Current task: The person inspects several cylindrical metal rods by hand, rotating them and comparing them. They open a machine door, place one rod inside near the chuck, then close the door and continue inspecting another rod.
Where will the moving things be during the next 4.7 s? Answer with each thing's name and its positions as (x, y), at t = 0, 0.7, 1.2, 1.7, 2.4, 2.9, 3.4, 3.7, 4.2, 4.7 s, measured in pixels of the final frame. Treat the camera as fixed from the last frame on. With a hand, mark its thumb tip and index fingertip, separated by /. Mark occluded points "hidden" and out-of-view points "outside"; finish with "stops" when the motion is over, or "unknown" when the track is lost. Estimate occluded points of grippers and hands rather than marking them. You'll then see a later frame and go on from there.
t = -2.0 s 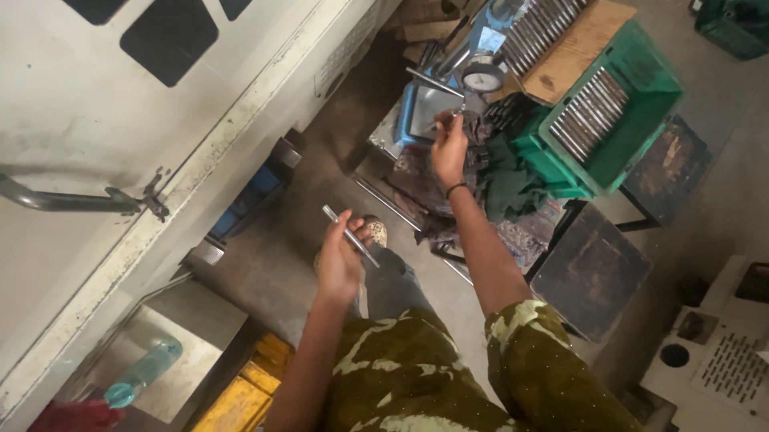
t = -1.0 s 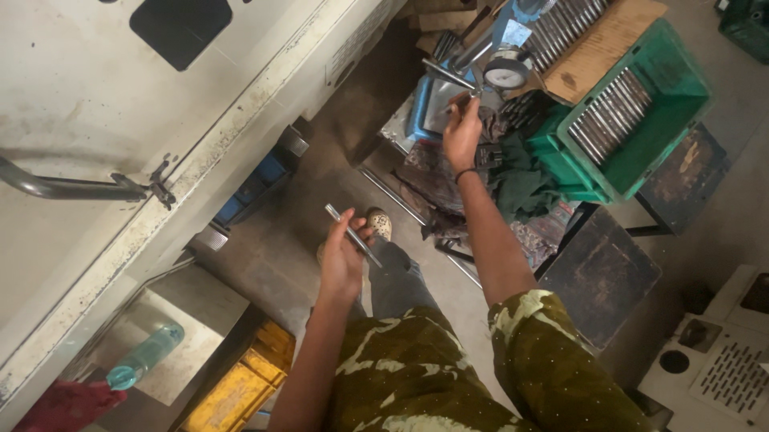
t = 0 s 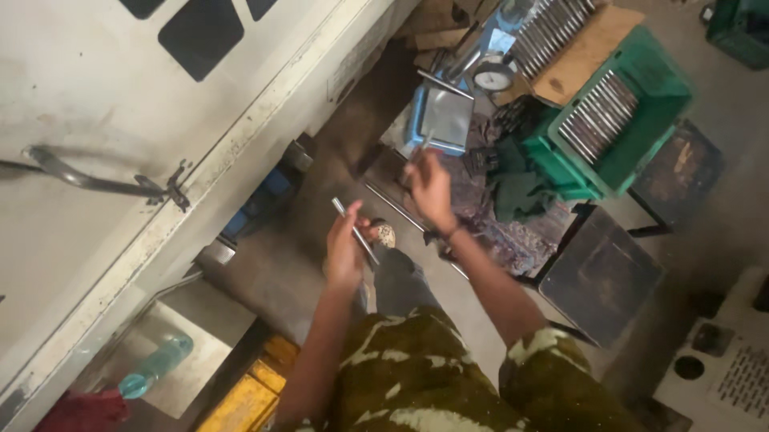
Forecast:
steel rod: (423, 148) (380, 209) (378, 225) (365, 226) (362, 233) (347, 232) stops
steel rod: (356, 232) (378, 232) (420, 208) (445, 166) (470, 114) (465, 102) stops
left hand: (350, 204)/(361, 196) (348, 203)/(385, 193) (353, 205)/(376, 197) (335, 203)/(356, 195) (350, 211)/(353, 202) (330, 211)/(336, 203) (327, 212)/(334, 202) (331, 211)/(338, 202) stops
right hand: (407, 160)/(413, 152) (387, 241)/(372, 228) (415, 215)/(407, 209) (431, 162)/(435, 166) (445, 107)/(453, 102) (446, 99)/(452, 92) (446, 96)/(453, 88) (447, 97)/(455, 88) (448, 99)/(453, 93) (448, 99)/(453, 94)

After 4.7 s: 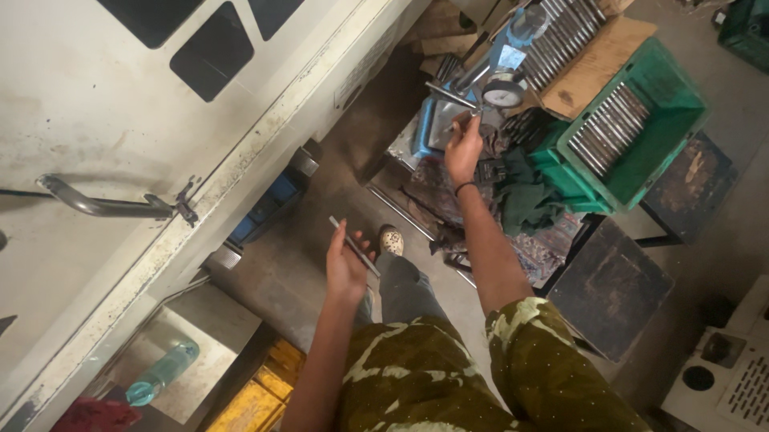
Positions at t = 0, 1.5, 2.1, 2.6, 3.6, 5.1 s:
steel rod: (354, 246) (381, 237) (413, 187) (357, 264) (395, 318) (392, 318)
steel rod: (473, 118) (493, 179) (474, 161) (431, 187) (419, 292) (409, 263)
flat metal snap gauge: hidden hidden (428, 177) (384, 233) (392, 295) (395, 273)
left hand: (339, 229)/(346, 219) (380, 212)/(398, 203) (440, 175)/(423, 163) (371, 235)/(381, 230) (369, 305)/(373, 266) (381, 291)/(378, 257)
right hand: (457, 114)/(462, 109) (501, 183)/(502, 169) (463, 180)/(465, 179) (415, 185)/(403, 185) (457, 256)/(424, 269) (416, 278)/(411, 272)

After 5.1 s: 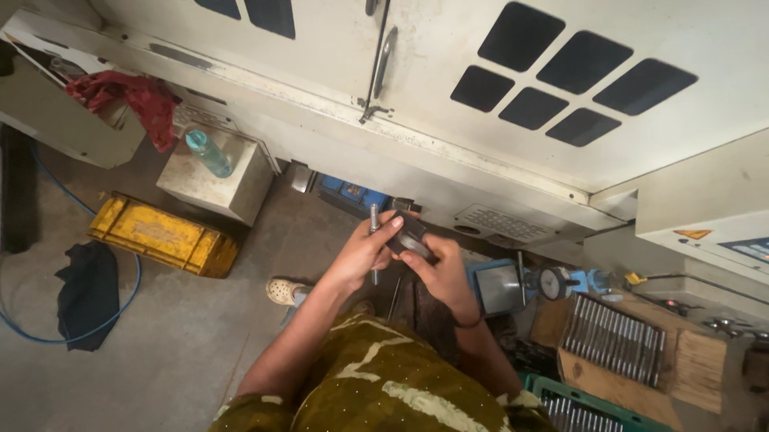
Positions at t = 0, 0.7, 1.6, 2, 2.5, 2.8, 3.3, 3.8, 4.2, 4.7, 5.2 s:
steel rod: (374, 244) (391, 240) (446, 239) (419, 226) (405, 236) (403, 234) (426, 248) (486, 282) (515, 340) (492, 399) (486, 348)
steel rod: (415, 245) (427, 238) (451, 242) (435, 228) (423, 236) (427, 235) (448, 254) (501, 286) (522, 346) (494, 408) (492, 354)
flat metal snap gauge: (408, 230) (359, 187) (402, 216) (404, 234) (399, 242) (398, 241) (421, 245) (467, 257) (501, 287) (473, 334) hidden
left hand: (396, 221)/(413, 218) (348, 188)/(359, 190) (392, 208)/(401, 211) (397, 217)/(412, 224) (397, 225)/(418, 224) (396, 226)/(411, 229) (418, 236)/(435, 238) (461, 241)/(467, 249) (493, 278)/(499, 284) (488, 338)/(485, 335) (467, 323)/(469, 321)
right hand: (406, 254)/(407, 252) (401, 256)/(412, 246) (449, 216)/(433, 220) (427, 239)/(427, 231) (417, 247)/(425, 235) (413, 244)/(415, 237) (423, 265)/(422, 264) (493, 275)/(482, 274) (530, 328)/(519, 333) (501, 376)/(492, 389) (479, 342)/(495, 347)

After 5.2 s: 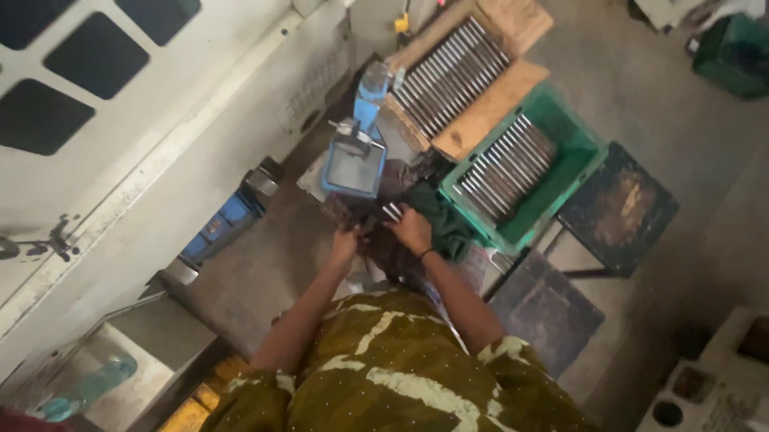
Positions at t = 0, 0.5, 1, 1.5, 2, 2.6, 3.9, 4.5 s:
steel rod: (390, 215) (395, 211) (437, 232) (279, 241) (243, 264) (213, 331) (242, 300) (225, 331)
steel rod: (398, 212) (401, 210) (443, 232) (289, 230) (276, 262) (230, 290) (253, 276) (226, 343)
small dark metal gauge: hidden hidden (384, 210) (313, 252) (203, 319) (226, 330) (232, 313) (201, 308)
left hand: (362, 218)/(364, 211) (368, 222)/(373, 221) (399, 204)/(398, 201) (256, 243)/(279, 225) (163, 333)/(185, 315) (187, 323)/(211, 320) (196, 311)/(217, 295) (183, 332)/(197, 317)
right hand: (382, 221)/(395, 204) (385, 214)/(391, 218) (428, 214)/(439, 227) (288, 252)/(281, 234) (251, 267)/(234, 256) (234, 316)/(233, 309) (253, 314)/(261, 293) (236, 346)/(218, 338)

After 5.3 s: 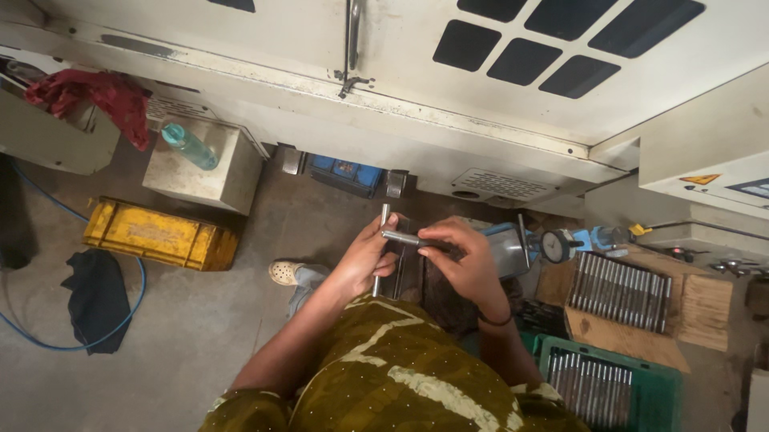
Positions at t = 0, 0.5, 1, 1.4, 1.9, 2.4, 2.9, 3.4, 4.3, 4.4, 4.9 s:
steel rod: (381, 248) (374, 249) (375, 251) (373, 244) (395, 223) (480, 285) (509, 382) (554, 385) (653, 285) (682, 292) (676, 299)
steel rod: (407, 239) (402, 243) (397, 251) (437, 247) (417, 240) (485, 296) (513, 391) (559, 394) (661, 290) (689, 296) (683, 302)
small dark metal gauge: (401, 230) (404, 231) (406, 238) (392, 224) (424, 221) (466, 268) (496, 299) hidden hidden hidden hidden
left hand: (391, 219)/(402, 225) (394, 221)/(401, 226) (398, 225)/(403, 233) (376, 213)/(385, 216) (404, 227)/(413, 220) (464, 258)/(464, 267) (507, 300)/(504, 286) (509, 309)/(506, 308) (433, 249)/(441, 255) (435, 252)/(442, 258) (473, 262)/(479, 269)
right hand: (422, 253)/(422, 232) (416, 252)/(418, 241) (409, 267)/(412, 248) (412, 251)/(421, 251) (406, 258)/(412, 246) (482, 290)/(471, 287) (513, 384)/(515, 371) (558, 389)/(561, 382) (639, 288)/(645, 289) (669, 296)/(682, 298) (676, 304)/(687, 301)

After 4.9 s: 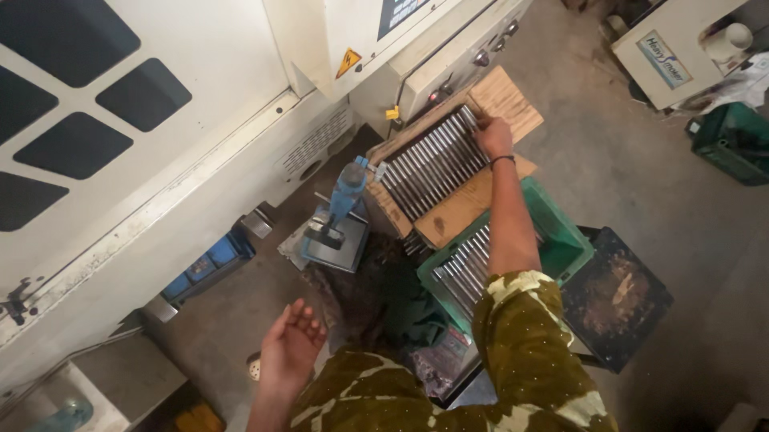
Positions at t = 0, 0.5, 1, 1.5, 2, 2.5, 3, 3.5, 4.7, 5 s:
pair of steel rods: hidden hidden hidden hidden hidden hidden (512, 230) (453, 273) outside outside
left hand: (286, 309)/(298, 306) (290, 311)/(303, 310) (289, 313)/(301, 310) (301, 300)/(314, 299) (390, 292)/(399, 294) (383, 285)/(394, 287) (373, 277)/(384, 278) (374, 324)/(371, 286) outside outside
right hand: (470, 129)/(475, 116) (487, 123)/(487, 113) (473, 136)/(479, 118) (509, 180)/(506, 169) (475, 273)/(489, 255) (510, 232)/(518, 220) (502, 230)/(515, 223) (445, 284)/(439, 282) outside outside

